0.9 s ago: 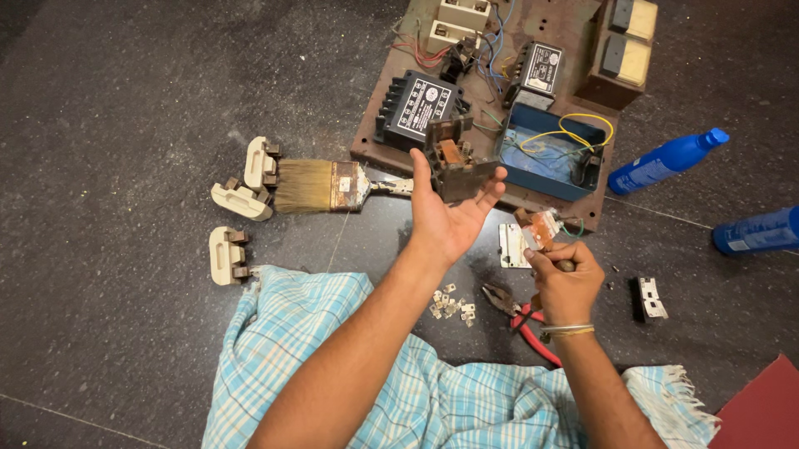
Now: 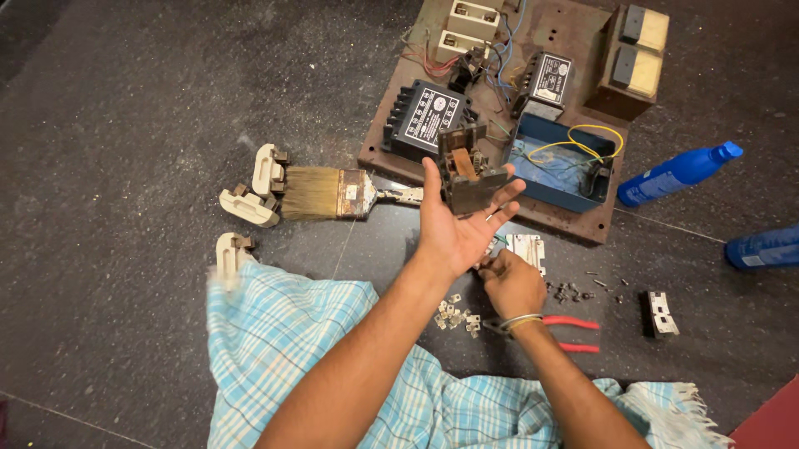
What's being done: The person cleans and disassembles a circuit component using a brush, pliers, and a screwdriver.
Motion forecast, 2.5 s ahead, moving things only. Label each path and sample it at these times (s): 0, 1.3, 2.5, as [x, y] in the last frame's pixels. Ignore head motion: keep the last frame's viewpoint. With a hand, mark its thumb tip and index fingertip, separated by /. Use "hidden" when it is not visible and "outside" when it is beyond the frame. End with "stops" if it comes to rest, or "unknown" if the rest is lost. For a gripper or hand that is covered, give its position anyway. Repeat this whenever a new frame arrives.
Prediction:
dark contactor housing with rusty core: [468, 171] [455, 164] [488, 221]
left hand: [422, 161]/[488, 157] [418, 155]/[474, 153] [466, 202]/[506, 203]
right hand: [484, 271]/[495, 273] [612, 253]/[622, 259] [529, 331]/[529, 312]

